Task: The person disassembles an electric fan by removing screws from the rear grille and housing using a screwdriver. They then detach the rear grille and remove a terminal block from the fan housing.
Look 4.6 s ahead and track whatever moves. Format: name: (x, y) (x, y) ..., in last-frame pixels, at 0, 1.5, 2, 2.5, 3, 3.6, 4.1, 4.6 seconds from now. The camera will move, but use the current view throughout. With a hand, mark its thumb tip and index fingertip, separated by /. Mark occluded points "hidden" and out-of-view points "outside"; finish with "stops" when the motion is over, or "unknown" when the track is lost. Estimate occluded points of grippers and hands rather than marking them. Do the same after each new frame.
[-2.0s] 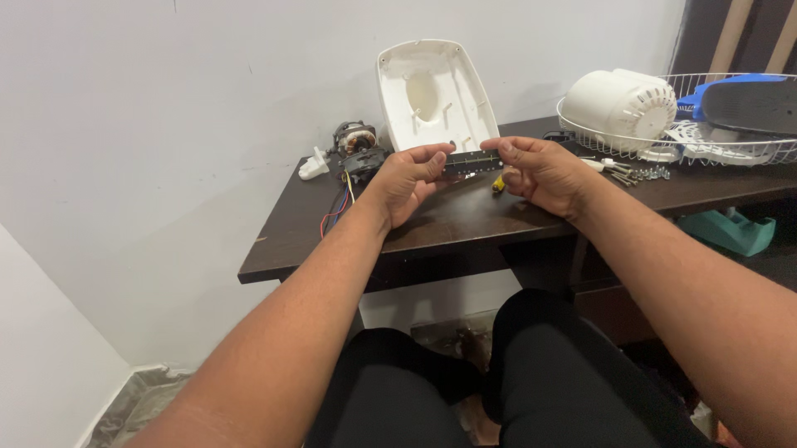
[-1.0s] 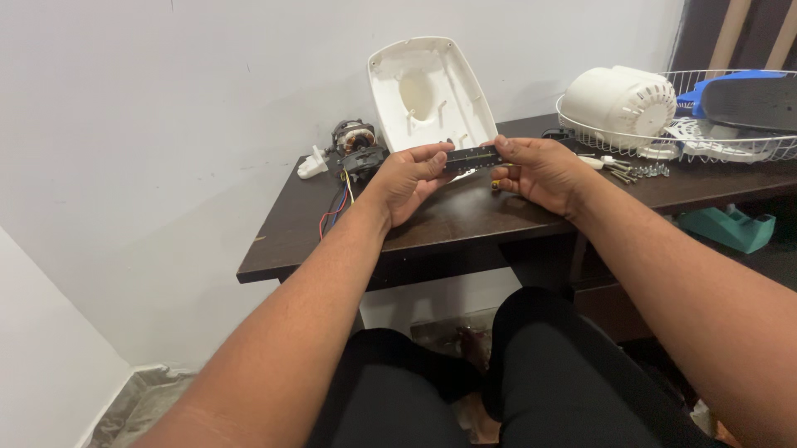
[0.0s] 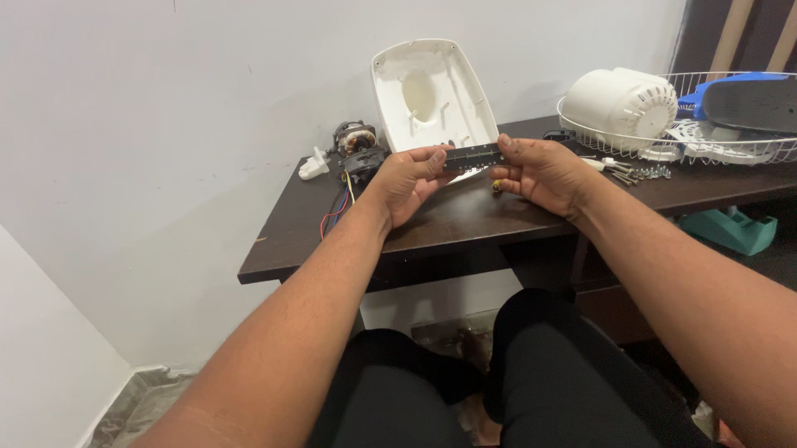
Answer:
black switch block with blue buttons: (473, 157) (477, 159) (476, 167) (470, 172) (547, 127) (696, 178) (702, 121) (684, 121)
left hand: (442, 151)/(455, 152) (455, 171)/(457, 157) (460, 180)/(464, 169) (448, 177)/(454, 155) (454, 177)/(447, 147) (481, 285)/(478, 235) (500, 364)/(480, 292) (501, 359)/(476, 287)
right hand: (501, 136)/(487, 152) (499, 163)/(491, 142) (493, 167)/(488, 147) (488, 176)/(482, 159) (574, 122)/(564, 133) (732, 171)/(735, 179) (743, 100)/(742, 99) (725, 102)/(732, 97)

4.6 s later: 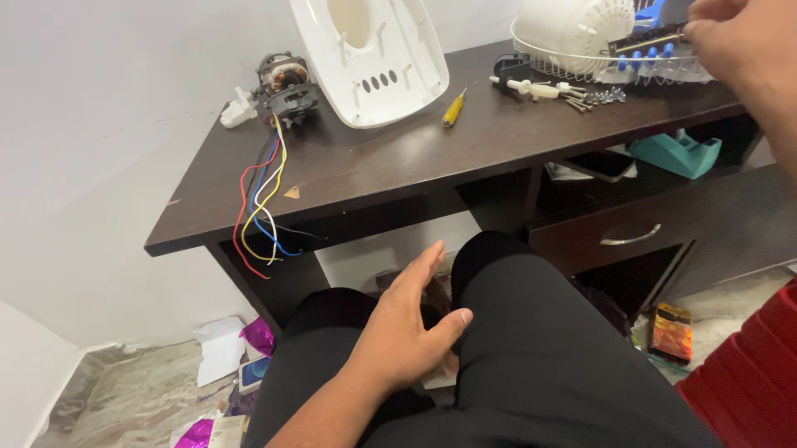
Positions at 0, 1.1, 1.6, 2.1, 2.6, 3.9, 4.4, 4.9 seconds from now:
white plastic fan base with stand: (370, 47) (385, 48) (402, 36) (420, 27) stops
yellow screwdriver: (455, 108) hidden (479, 69) (438, 85) (454, 74) (442, 72) (450, 81) (456, 80)
left hand: (464, 317)/(436, 243) (364, 92)/(367, 100) (381, 48)/(363, 43) (425, 103)/(378, 34) (420, 101)/(372, 47) (389, 126)/(384, 117) stops
right hand: (692, 21)/(699, 15) (453, 98)/(466, 84) (468, 66)/(476, 74) (459, 69)/(456, 79) (455, 82)/(454, 82) (437, 80)/(449, 79) (450, 89)/(450, 108) (455, 86)/(464, 115)

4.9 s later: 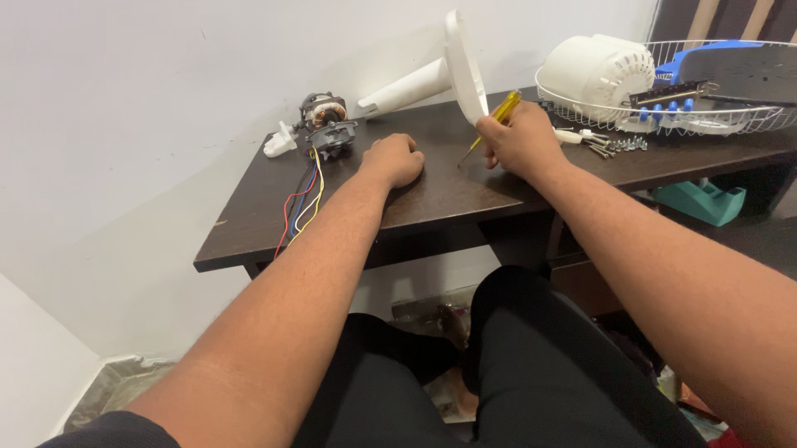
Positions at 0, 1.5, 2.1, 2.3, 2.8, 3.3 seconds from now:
yellow screwdriver: (492, 122) (492, 112) (482, 127) (483, 131) (469, 133) (470, 128)
right hand: (483, 122)/(490, 148) (480, 114)/(486, 127) (463, 131)/(469, 137) (462, 135)/(466, 131) (455, 134)/(460, 130) (452, 130)/(464, 146)

